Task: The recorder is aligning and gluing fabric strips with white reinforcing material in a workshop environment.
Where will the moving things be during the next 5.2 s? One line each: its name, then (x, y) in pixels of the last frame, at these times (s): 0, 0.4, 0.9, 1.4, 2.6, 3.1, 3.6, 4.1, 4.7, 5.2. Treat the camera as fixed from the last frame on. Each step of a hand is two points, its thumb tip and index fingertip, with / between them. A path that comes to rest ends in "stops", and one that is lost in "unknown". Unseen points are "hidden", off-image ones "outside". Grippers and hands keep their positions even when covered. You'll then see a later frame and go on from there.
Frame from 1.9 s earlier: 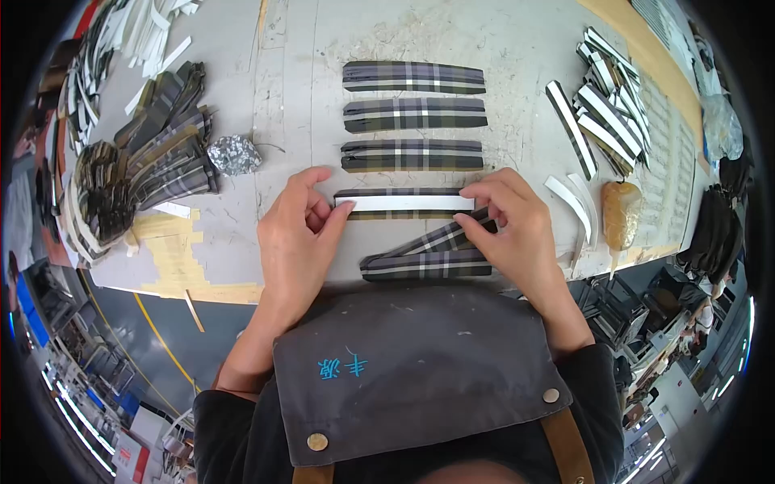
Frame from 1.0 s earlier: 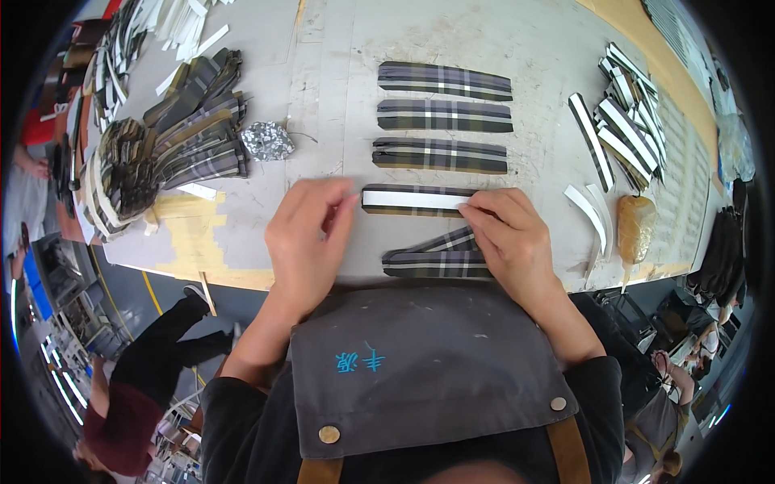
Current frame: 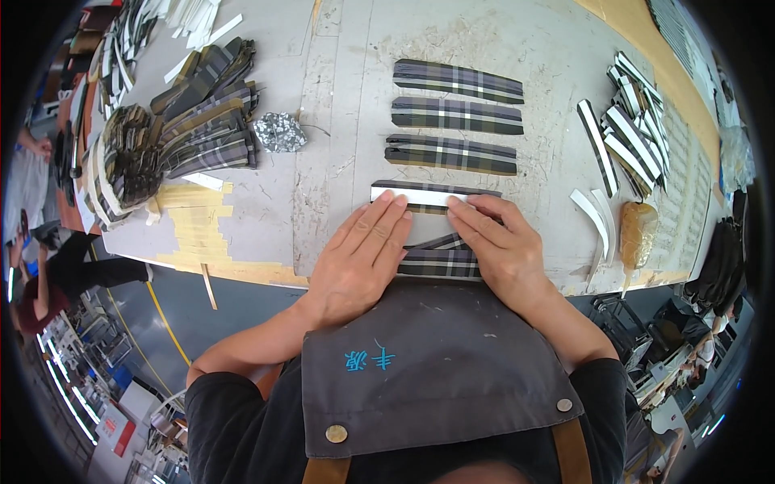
left hand: (396, 252)/(404, 217) (393, 246)/(406, 215) (386, 231)/(398, 197) (386, 225)/(400, 193) (344, 202)/(365, 180) (360, 201)/(365, 181) (349, 198)/(356, 186) (435, 228)/(456, 210) (416, 240)/(433, 209) (360, 227)/(374, 206)
right hand: (477, 241)/(457, 213) (479, 235)/(459, 212) (511, 217)/(513, 203) (479, 210)/(480, 196) (425, 232)/(400, 206) (425, 235)/(394, 205) (440, 236)/(421, 213) (482, 216)/(473, 196) (497, 227)/(478, 208) (502, 227)/(481, 207)

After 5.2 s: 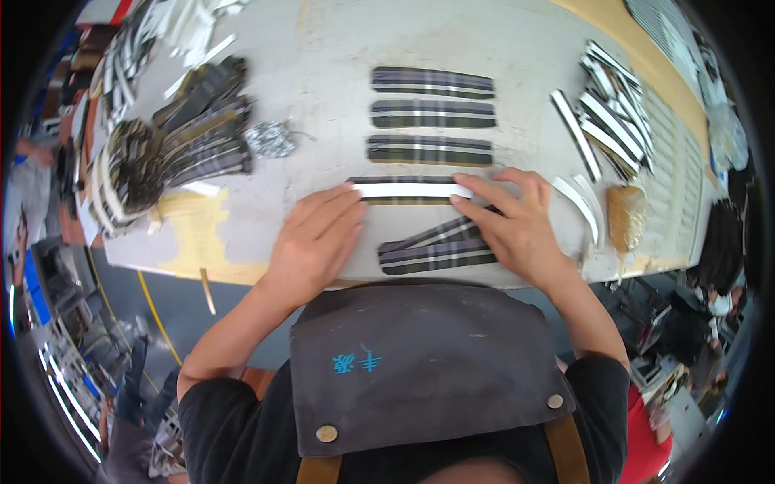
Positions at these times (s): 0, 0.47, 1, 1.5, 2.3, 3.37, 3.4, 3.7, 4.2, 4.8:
white reinforcing strip: (581, 203) (575, 203) (447, 180) (428, 154) (426, 156) (430, 149) stops
white reinforcing strip: (593, 202) (593, 202) (593, 202) (593, 202) (593, 202) (478, 177) (475, 176) (441, 139) (431, 122) (431, 123)
left hand: (348, 229)/(359, 207) (377, 210)/(397, 193) (384, 179)/(384, 178) (371, 156)/(358, 161) (368, 155)/(353, 161) (452, 180)/(452, 187) (445, 179)/(447, 185) (380, 139)/(374, 144) (373, 127)/(358, 133) (371, 129)/(368, 112)
right hand: (487, 222)/(464, 202) (561, 200)/(566, 189) (487, 198)/(488, 191) (482, 161)/(490, 165) (485, 160)/(498, 156) (492, 181)/(490, 160) (488, 181)/(486, 158) (487, 150)/(492, 150) (484, 125)/(496, 133) (487, 125)/(498, 133)

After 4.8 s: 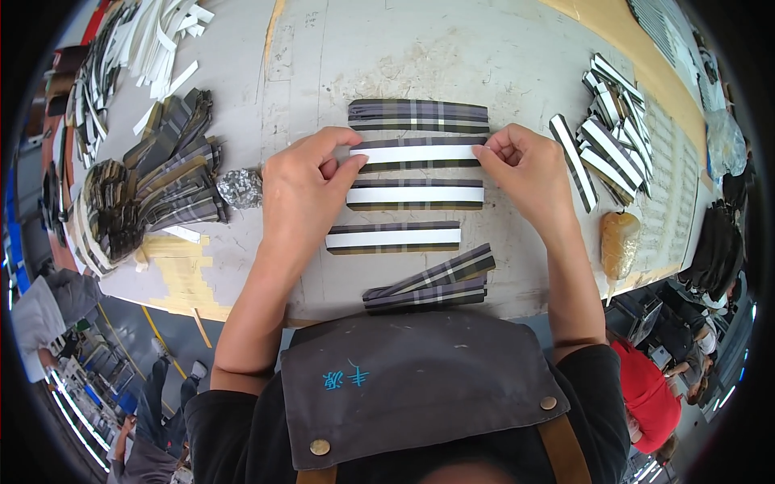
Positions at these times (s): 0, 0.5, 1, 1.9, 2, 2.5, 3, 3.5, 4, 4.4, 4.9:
white reinforcing strip: (580, 248) (580, 248) (580, 248) (580, 248) (580, 248) (580, 248) (580, 248) (580, 248) (479, 210) (430, 135) (419, 118)
left hand: (354, 161)/(350, 142) (356, 159)/(351, 142) (351, 198)/(364, 173) (355, 191)/(365, 161) (370, 193)/(385, 165) (418, 205)/(451, 168) (425, 187)/(468, 155) (408, 179)/(464, 154) (468, 203)/(460, 205) (360, 127)/(352, 134) (353, 116)/(337, 121)
right hand: (479, 152)/(491, 159) (434, 161)/(427, 152) (409, 163)/(396, 153) (462, 188)/(446, 170) (474, 202)/(460, 182) (468, 210)/(454, 181) (463, 213)/(452, 186) (556, 220)/(557, 197) (492, 214)/(498, 207) (476, 147)/(481, 150) (482, 118)/(493, 130)

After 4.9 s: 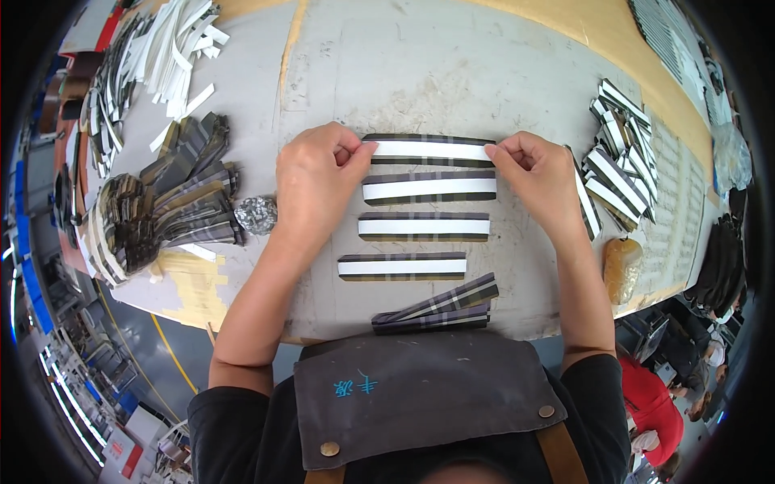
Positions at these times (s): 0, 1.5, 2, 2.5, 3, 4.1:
left hand: (365, 146)/(350, 151) (344, 181)/(362, 155) (443, 152)/(454, 144) (330, 134)/(341, 114) (265, 199)/(261, 172) (281, 202)/(283, 184)
right hand: (490, 149)/(500, 161) (520, 136)/(515, 130) (499, 183)/(487, 161) (510, 175)/(499, 138) (419, 192)/(425, 133) (407, 232)/(410, 172)

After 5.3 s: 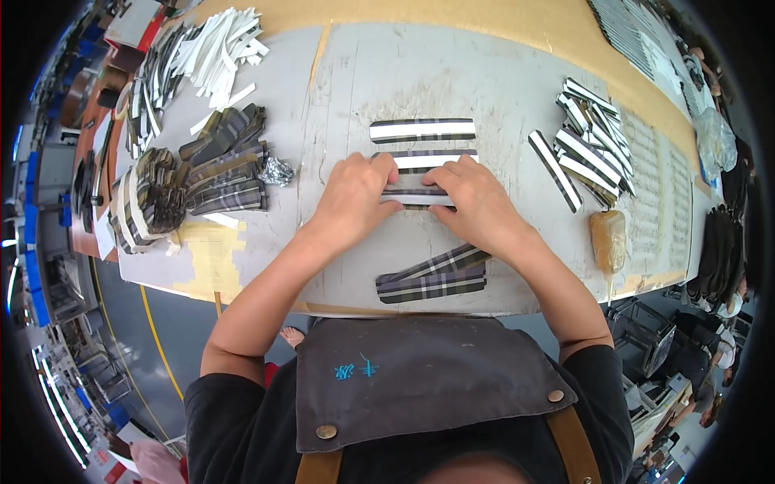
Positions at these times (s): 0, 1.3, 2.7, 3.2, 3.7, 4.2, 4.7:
plaid fabric strip: (418, 200) (420, 140) hidden hidden hidden hidden hidden
plaid fabric strip: (421, 192) (418, 140) hidden hidden hidden hidden hidden
plaid fabric strip: (423, 161) (421, 140) hidden hidden hidden hidden hidden
white reinforcing strip: (418, 200) (420, 140) hidden hidden hidden hidden hidden
white reinforcing strip: (421, 192) (418, 140) hidden hidden hidden hidden hidden
white reinforcing strip: (423, 161) (421, 140) hidden hidden hidden hidden hidden
plaid fabric strip: (434, 266) (434, 266) (427, 267) (418, 279) stops
left hand: (391, 207)/(389, 181) (394, 155)/(394, 133) (407, 273)/(405, 253) (415, 237)/(417, 223) (402, 221)/(409, 207) (421, 230)/(423, 209) (379, 223)/(390, 212)
right hand: (438, 209)/(432, 184) (423, 147)/(419, 138) (453, 265)/(450, 255) (413, 251)/(415, 231) (428, 236)/(416, 222) (450, 219)/(444, 229) (500, 200)/(487, 216)

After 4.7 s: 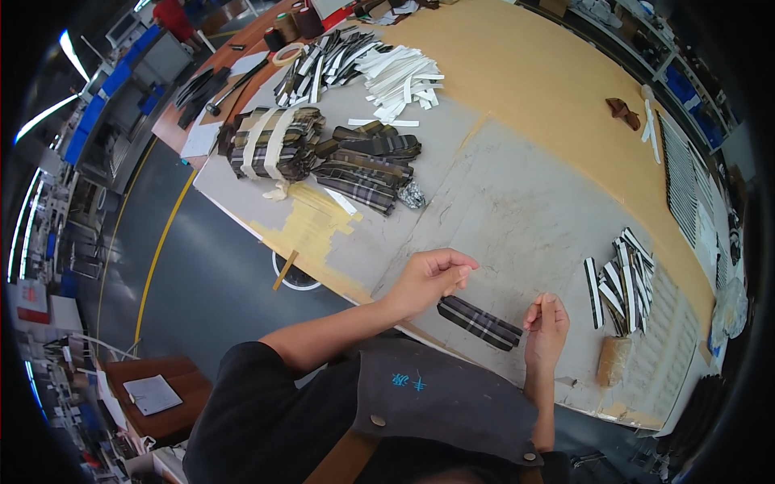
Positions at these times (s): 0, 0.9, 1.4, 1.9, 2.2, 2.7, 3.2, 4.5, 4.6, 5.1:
plaid fabric strip: (480, 321) (480, 321) (475, 315) (486, 318) (517, 254) (528, 224) (522, 222) stops
plaid fabric strip: (478, 324) (478, 324) (474, 319) (487, 314) (487, 314) (487, 314) (478, 317) (512, 243) stops
plaid fabric strip: (478, 327) (478, 327) (473, 321) (489, 311) stops
left hand: (467, 270)/(475, 267) (453, 317)/(447, 321) (439, 310)/(442, 296) (456, 320)/(459, 311) (489, 256)/(495, 248) (488, 225)/(500, 224) (450, 328)/(460, 309) (473, 231)/(477, 224) (461, 279)/(464, 267) (446, 324)/(445, 316)
right hand: (549, 293)/(535, 303) (551, 341)/(542, 342) (499, 343)/(504, 327) (500, 338)/(511, 332) (537, 271)/(544, 268) (552, 258)/(551, 245) (481, 345)/(489, 327) (545, 275)/(547, 263) (527, 305)/(532, 293) (484, 340)/(491, 328)

